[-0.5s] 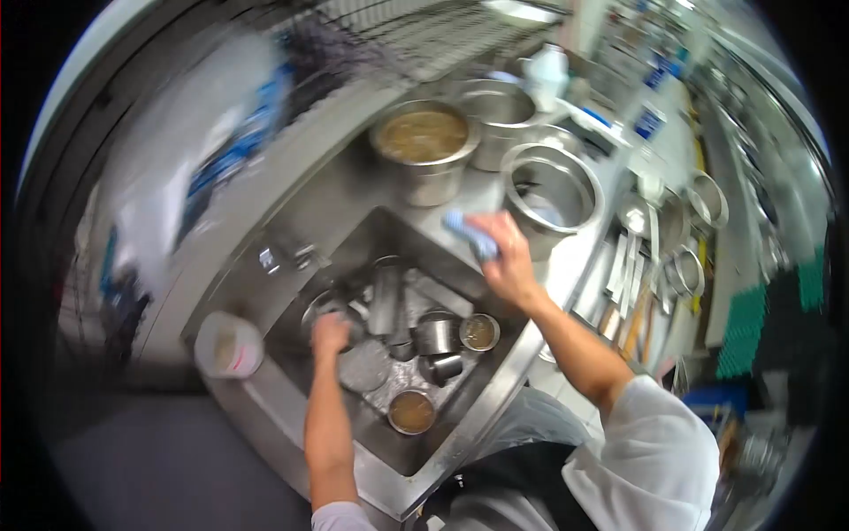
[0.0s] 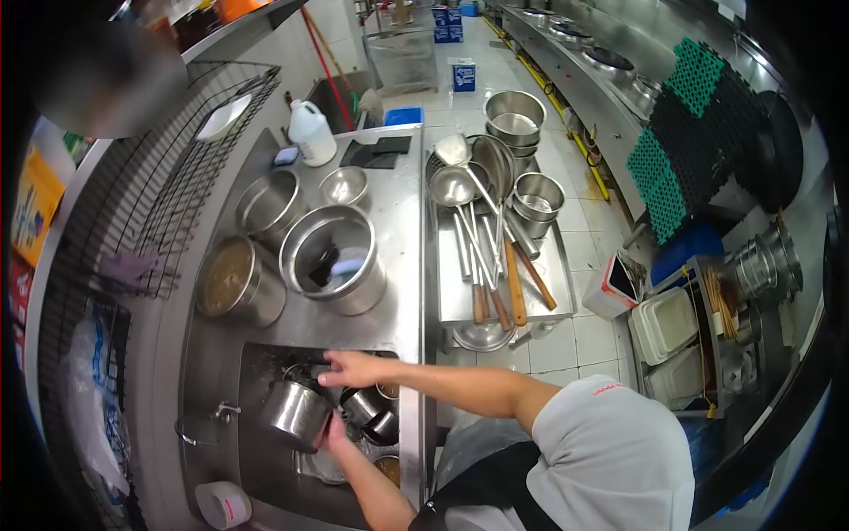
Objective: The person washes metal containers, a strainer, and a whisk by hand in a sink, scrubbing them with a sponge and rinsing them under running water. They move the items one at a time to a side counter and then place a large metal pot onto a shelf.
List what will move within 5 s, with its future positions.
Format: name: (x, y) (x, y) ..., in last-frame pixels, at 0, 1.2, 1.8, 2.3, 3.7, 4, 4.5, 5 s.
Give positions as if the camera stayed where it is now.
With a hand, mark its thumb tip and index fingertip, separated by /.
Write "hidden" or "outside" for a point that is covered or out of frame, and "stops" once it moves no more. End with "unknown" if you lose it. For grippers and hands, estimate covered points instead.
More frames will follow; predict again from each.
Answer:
blue scrub sponge: (348, 265) (338, 272) (310, 268) (279, 265) hidden (266, 440) (254, 429) (336, 408)
small steel container: (361, 404) (361, 404) (361, 404) (306, 441) (270, 448) (256, 455) (261, 458) (278, 444)
left hand: (302, 422)/(303, 406) (343, 431)/(338, 431) (367, 415)/(370, 420) (300, 463)/(300, 454) (260, 479)/(264, 468) (254, 469)/(253, 465) (278, 457)/(276, 457) (296, 455)/(295, 453)
right hand: (322, 376)/(321, 362) (339, 277)/(327, 273) (354, 293)/(347, 293) (268, 272)/(263, 264) (241, 443)/(247, 445) (264, 443)/(258, 433) (243, 422)/(238, 422) (299, 397)/(296, 393)

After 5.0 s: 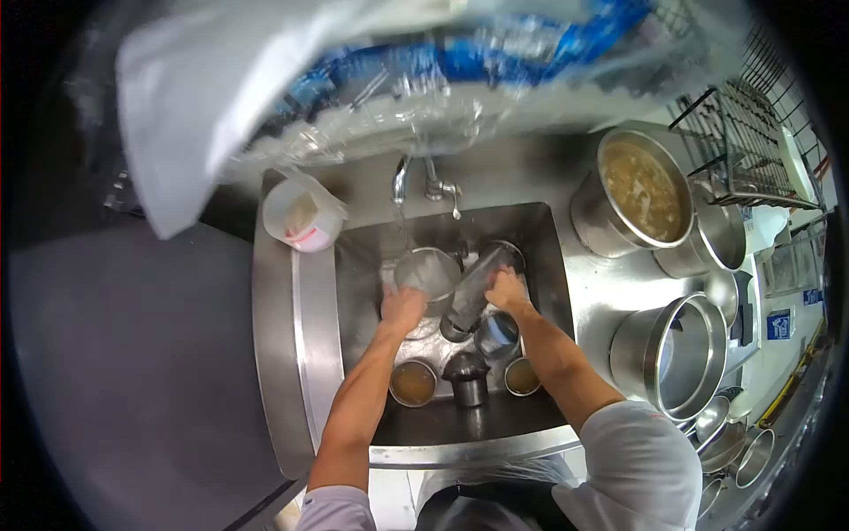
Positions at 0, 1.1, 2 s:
small steel container: (427, 279) (432, 277) (448, 284)
left hand: (421, 306)/(422, 302) (423, 308)/(421, 302) (416, 286)/(431, 288)
right hand: (493, 285)/(496, 277) (447, 310)/(425, 292) (434, 285)/(437, 270)

